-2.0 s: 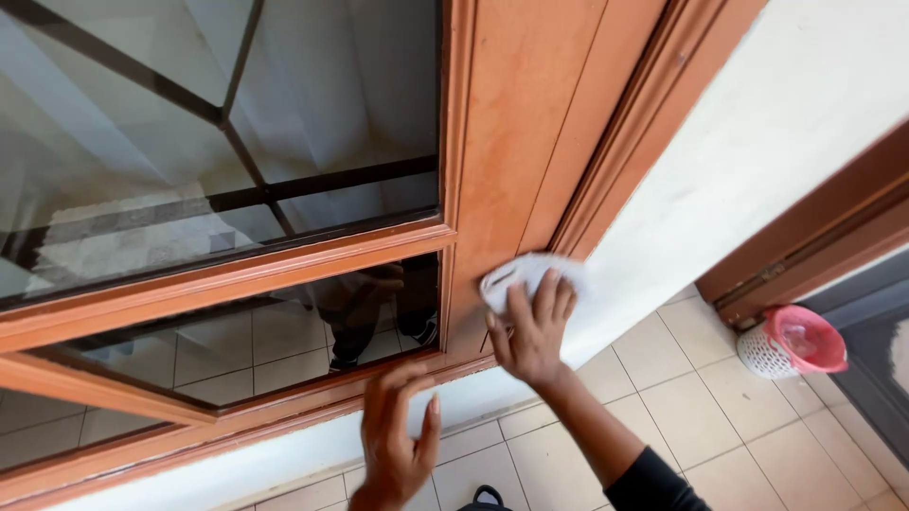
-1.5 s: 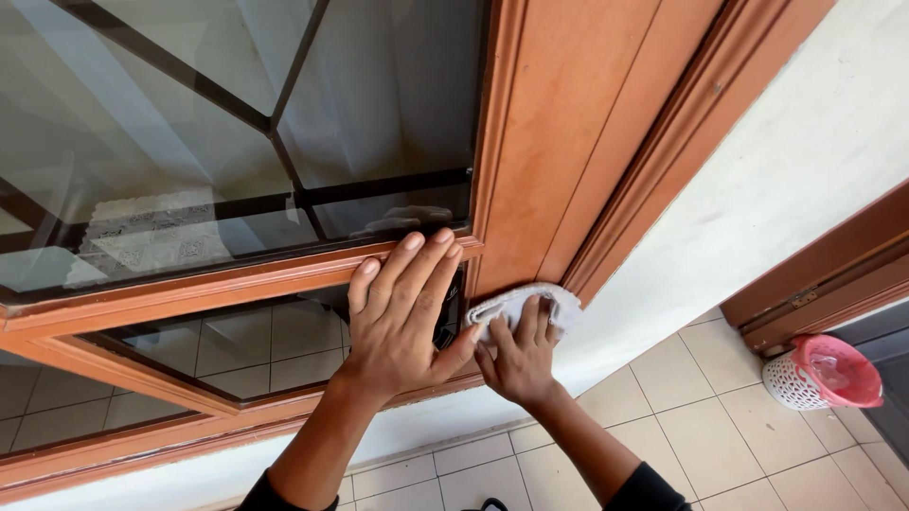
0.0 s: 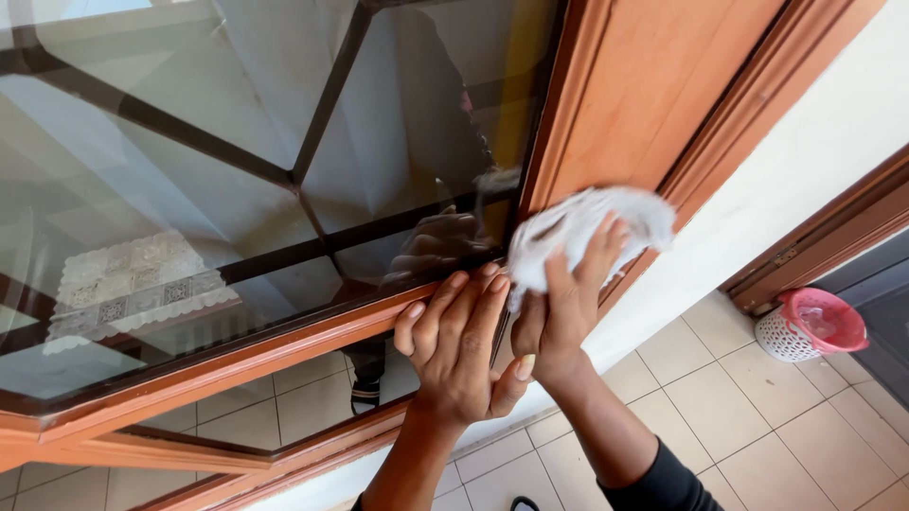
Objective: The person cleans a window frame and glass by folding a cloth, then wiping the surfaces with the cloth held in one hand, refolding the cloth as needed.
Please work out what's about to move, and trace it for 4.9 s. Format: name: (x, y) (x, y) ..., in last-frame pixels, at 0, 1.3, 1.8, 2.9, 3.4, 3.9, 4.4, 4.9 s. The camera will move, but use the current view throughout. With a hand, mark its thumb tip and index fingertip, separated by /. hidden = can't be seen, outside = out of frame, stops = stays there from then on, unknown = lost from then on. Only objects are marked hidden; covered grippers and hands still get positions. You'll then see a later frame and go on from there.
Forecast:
white cleaning cloth: (585, 234) (560, 279) (604, 203) (646, 163) (696, 185) (660, 215) (661, 224) (625, 221)
left hand: (520, 354)/(494, 277) (522, 347)/(496, 286) (521, 339)/(498, 282) (522, 327)/(503, 299) (521, 319)/(506, 302) (517, 307)/(502, 301) stops
right hand: (541, 277)/(559, 243) (529, 310)/(526, 291) (579, 246)/(572, 215) (596, 227)/(607, 167) (643, 232)/(652, 183) (611, 255)/(617, 228) (631, 238)/(646, 221) (606, 248)/(599, 224)

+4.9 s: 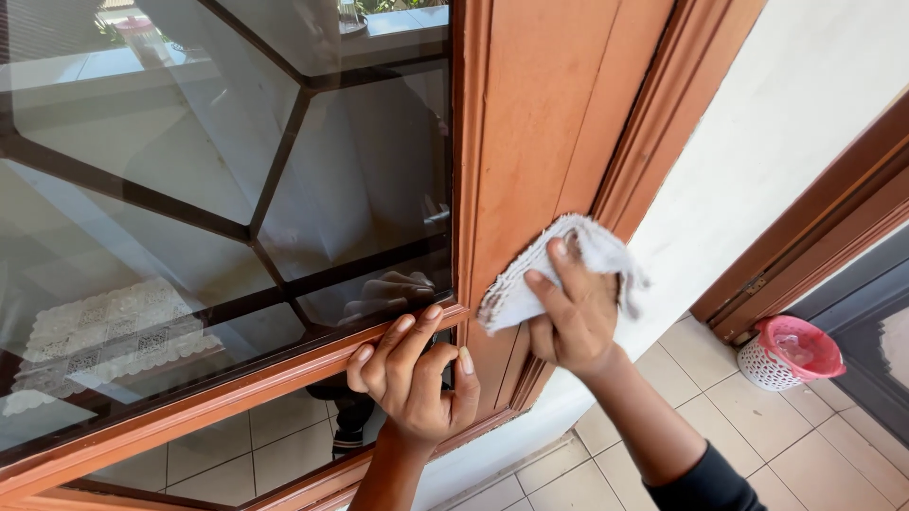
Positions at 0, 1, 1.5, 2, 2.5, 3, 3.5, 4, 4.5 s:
white cleaning cloth: (562, 270) (577, 223) (552, 230) (550, 191) (514, 200) (484, 193) (495, 161) (495, 207) (516, 213)
left hand: (463, 349)/(455, 353) (462, 359)/(453, 360) (465, 361)/(452, 365) (458, 363)/(449, 370) (441, 360)/(432, 366) (439, 364)/(431, 367) (442, 369)/(432, 376) (448, 362)/(439, 370) (459, 362)/(447, 374)
right hand: (549, 295)/(537, 273) (547, 267)/(586, 205) (488, 288)/(532, 220) (481, 237)/(509, 184) (466, 242)/(483, 188) (434, 245)/(449, 175) (437, 255)/(474, 145) (451, 279)/(480, 182) (468, 288)/(422, 231)

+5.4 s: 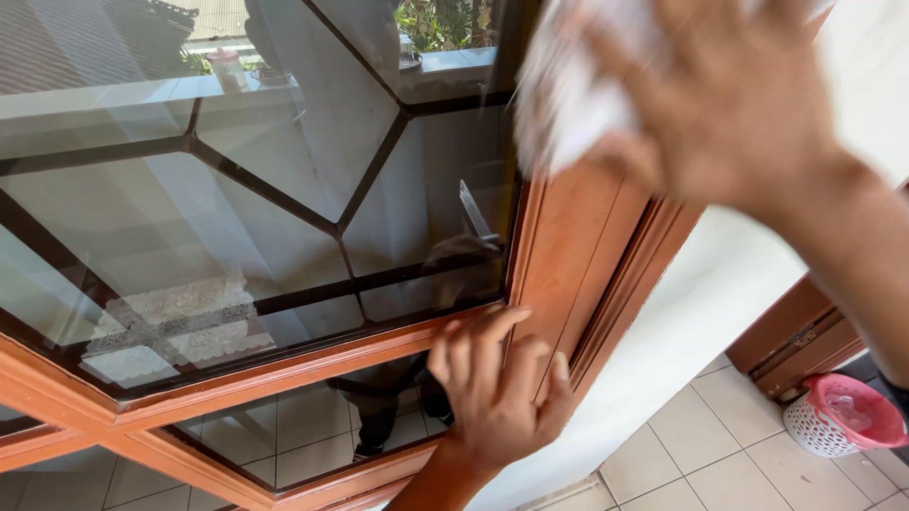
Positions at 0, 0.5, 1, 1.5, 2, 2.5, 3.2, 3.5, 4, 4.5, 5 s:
white cleaning cloth: (596, 74) outside outside (687, 5) (703, 23) (717, 77) (744, 43) (739, 70) (752, 24) outside outside
left hand: (554, 356)/(539, 349) (614, 267)/(608, 249) (623, 266)/(624, 193) (610, 269)/(614, 205) (611, 265)/(590, 201) (611, 266)/(602, 204) (616, 277)/(593, 203) (621, 277)/(601, 202) (625, 277)/(602, 201) (632, 298)/(598, 213) (624, 322)/(592, 245)
right hand: (607, 138)/(607, 41) (599, 77)/outside (642, 8)/outside (689, 33)/outside (673, 115)/outside (661, 146)/(665, 46) (720, 106)/(741, 77) (646, 187)/(660, 96) (656, 116)/(693, 8) (704, 9)/outside outside

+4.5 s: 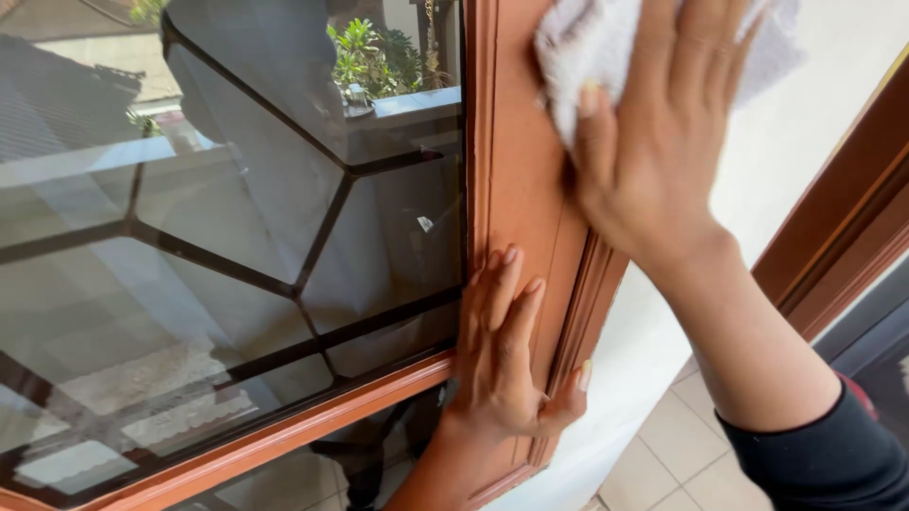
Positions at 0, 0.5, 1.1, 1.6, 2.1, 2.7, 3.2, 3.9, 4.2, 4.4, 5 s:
white cleaning cloth: (639, 54) (545, 8) (609, 265) (557, 191) (530, 63) (573, 259) (552, 334) (577, 225) (552, 351) (578, 294) (574, 305)
left hand: (578, 362)/(529, 279) (575, 385)/(530, 312) (564, 381)/(522, 319) (545, 447)/(506, 373) (529, 431)/(515, 393) (513, 423)/(503, 392) (509, 427)/(499, 392) (509, 421)/(499, 392) (508, 434)/(501, 394) (514, 435)/(500, 401) (526, 452)/(508, 418)
right hand: (605, 76)/outside (523, 62)/outside (580, 300)/(580, 258) (495, 287)/(504, 191) (565, 107)/outside (548, 314)/(561, 248) (537, 357)/(552, 316) (561, 271)/(567, 219) (526, 380)/(541, 348) (548, 330)/(583, 282) (532, 339)/(577, 290)

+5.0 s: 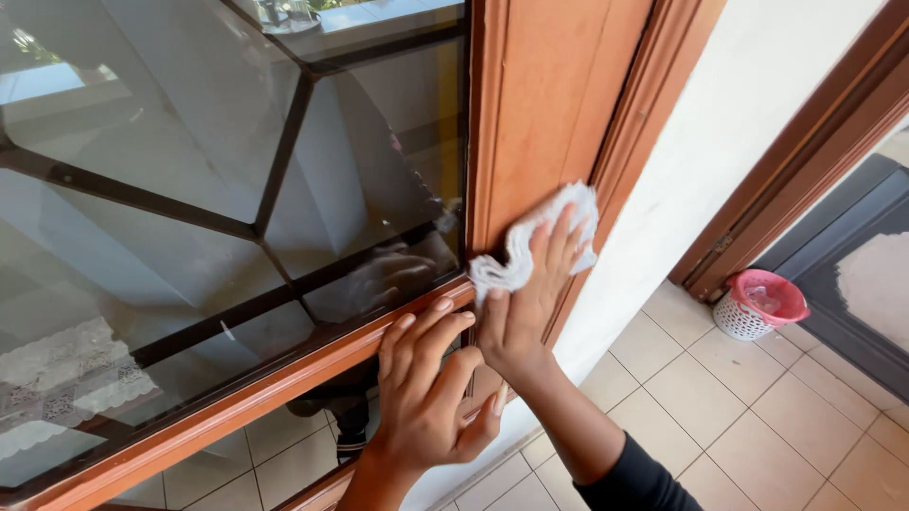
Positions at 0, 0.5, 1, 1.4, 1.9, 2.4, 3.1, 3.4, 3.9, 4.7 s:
white cleaning cloth: (540, 241) (536, 280) (506, 340) (482, 355) (491, 354) (547, 306) (514, 380) (419, 444) (469, 421) (455, 406)
left hand: (498, 387)/(478, 356) (453, 449)/(440, 434) (407, 496)/(400, 492) (403, 498)/(396, 483) (411, 498)/(408, 485) (442, 487)/(435, 465) outside/(440, 498) outside outside outside
right hand: (498, 278)/(543, 226) (504, 311)/(538, 269) (484, 359)/(493, 335) (474, 364)/(492, 338) (485, 363)/(500, 342) (535, 323)/(555, 301) (510, 382)/(522, 377) (421, 447)/(436, 438) (461, 426)/(480, 417) (448, 419)/(467, 406)

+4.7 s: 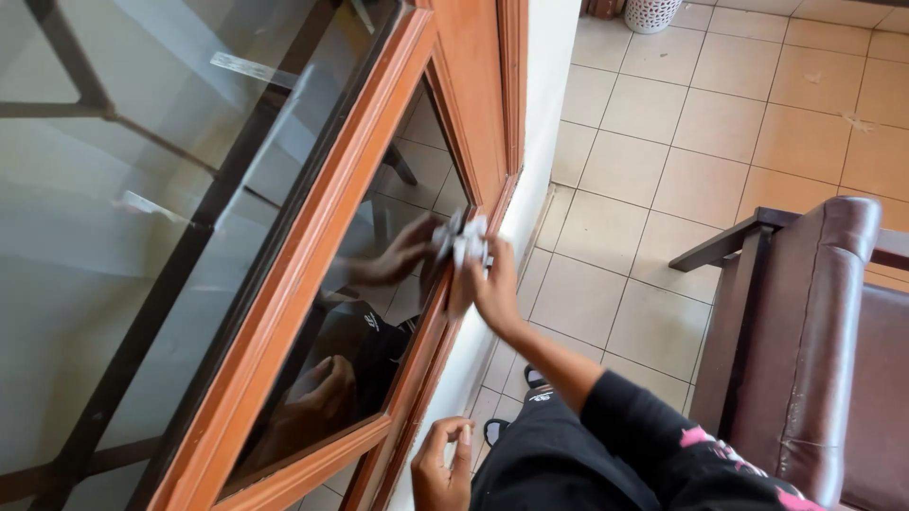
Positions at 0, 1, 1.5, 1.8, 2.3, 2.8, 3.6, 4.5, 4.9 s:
white cleaning cloth: (469, 247) (450, 315) (477, 245) (499, 204) (504, 214) (480, 263) (478, 240) (462, 297) (456, 293)
left hand: (464, 430)/(467, 424) (428, 427)/(421, 418) (436, 426)/(417, 416) (438, 429)/(413, 418) (444, 431)/(415, 414) (436, 433)/(411, 419) (442, 430)/(426, 411) (436, 428)/(424, 410) (434, 420)/(418, 405)
right hand: (471, 261)/(479, 240) (459, 314)/(459, 300) (481, 244)/(489, 238) (499, 202)/(506, 196) (507, 208)/(509, 199) (483, 261)/(485, 246) (478, 238)/(487, 229) (466, 290)/(472, 280) (468, 275)/(475, 265)

